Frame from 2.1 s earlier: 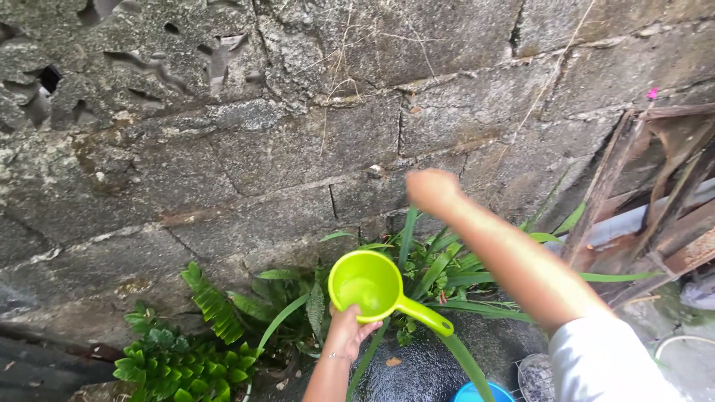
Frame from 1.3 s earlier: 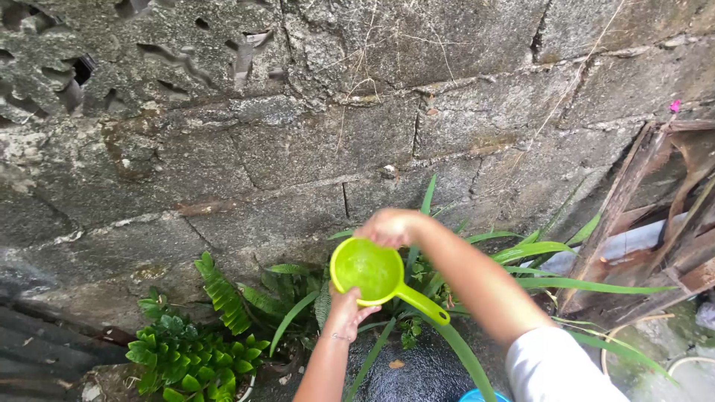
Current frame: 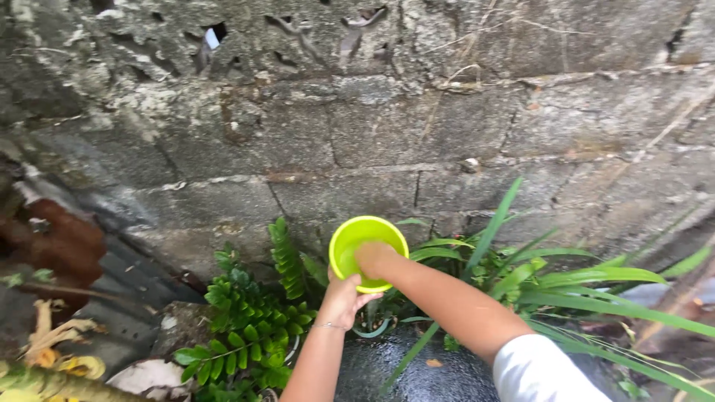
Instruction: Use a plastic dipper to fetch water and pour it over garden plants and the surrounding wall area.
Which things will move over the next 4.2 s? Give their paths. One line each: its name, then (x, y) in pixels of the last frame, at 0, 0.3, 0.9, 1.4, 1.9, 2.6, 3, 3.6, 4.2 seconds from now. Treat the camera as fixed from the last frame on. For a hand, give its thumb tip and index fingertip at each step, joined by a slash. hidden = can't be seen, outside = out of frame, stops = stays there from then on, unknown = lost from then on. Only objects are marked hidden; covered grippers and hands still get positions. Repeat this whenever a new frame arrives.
lime green plastic dipper: (368, 250) (328, 274) (274, 310) (331, 281) (411, 265) (390, 272) (316, 299) (308, 296) (401, 263)
left hand: (359, 281)/(346, 260) (324, 297)/(309, 280) (270, 336)/(253, 329) (325, 305)/(308, 294) (401, 287)/(384, 267) (383, 293)/(353, 276) (309, 324)/(287, 312) (302, 319)/(271, 315) (394, 288)/(373, 265)
right hand: (361, 267)/(362, 266) (306, 269)/(318, 272) (273, 167)/(274, 174) (460, 187)/(454, 179) (478, 205)/(470, 204) (373, 252)/(391, 258) (323, 199)/(327, 207) (310, 202)/(307, 201) (381, 269)/(387, 274)

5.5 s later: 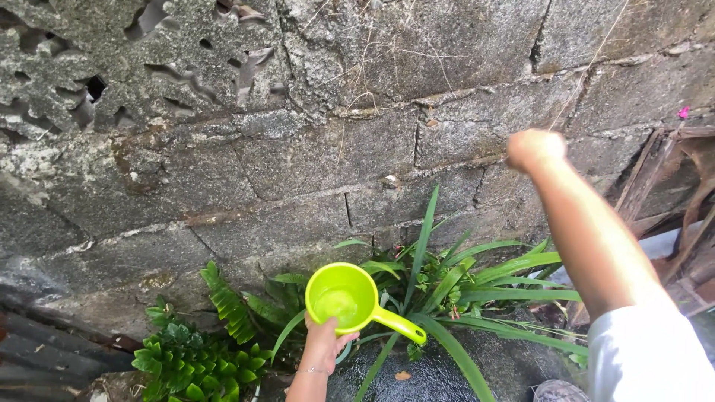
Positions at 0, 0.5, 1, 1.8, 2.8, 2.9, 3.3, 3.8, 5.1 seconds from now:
lime green plastic dipper: (342, 298) (320, 300) (294, 309) (312, 298) (366, 279) (364, 280) (340, 292) (289, 311) (411, 273)
left hand: (336, 323)/(310, 309) (313, 324)/(287, 312) (291, 338)/(266, 323) (305, 326)/(279, 312) (359, 304)/(335, 285) (356, 305)/(329, 287) (334, 319)/(317, 298) (285, 338)/(255, 331) (401, 294)/(377, 273)
right hand: (518, 156)/(526, 172) (341, 237)/(353, 239) (268, 315)/(278, 320) (403, 215)/(410, 216) (469, 189)/(459, 194) (418, 216)/(404, 217) (327, 307)/(328, 309) (243, 269)/(263, 272) (557, 189)/(549, 187)

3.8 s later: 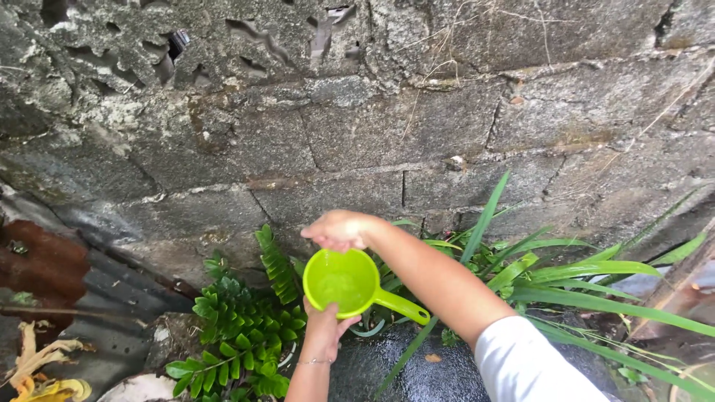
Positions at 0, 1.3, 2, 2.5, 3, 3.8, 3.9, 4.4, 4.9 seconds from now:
lime green plastic dipper: (341, 281) (470, 264) (509, 277) (497, 280) (484, 273) (413, 274) (400, 277) (376, 282) (407, 284)
left hand: (336, 308)/(307, 295) (458, 283)/(432, 257) (496, 291)/(481, 268) (484, 297)/(461, 271) (470, 291)/(445, 267) (404, 294)/(387, 275) (395, 294)/(371, 276) (367, 307)/(345, 284) (394, 305)/(376, 286)
right hand: (304, 236)/(324, 242) (667, 194)/(653, 189) (485, 276)/(495, 283) (634, 193)/(641, 201) (585, 177)/(609, 187) (402, 296)/(405, 298) (385, 296)/(390, 296) (406, 212)/(411, 214) (554, 205)/(562, 205)

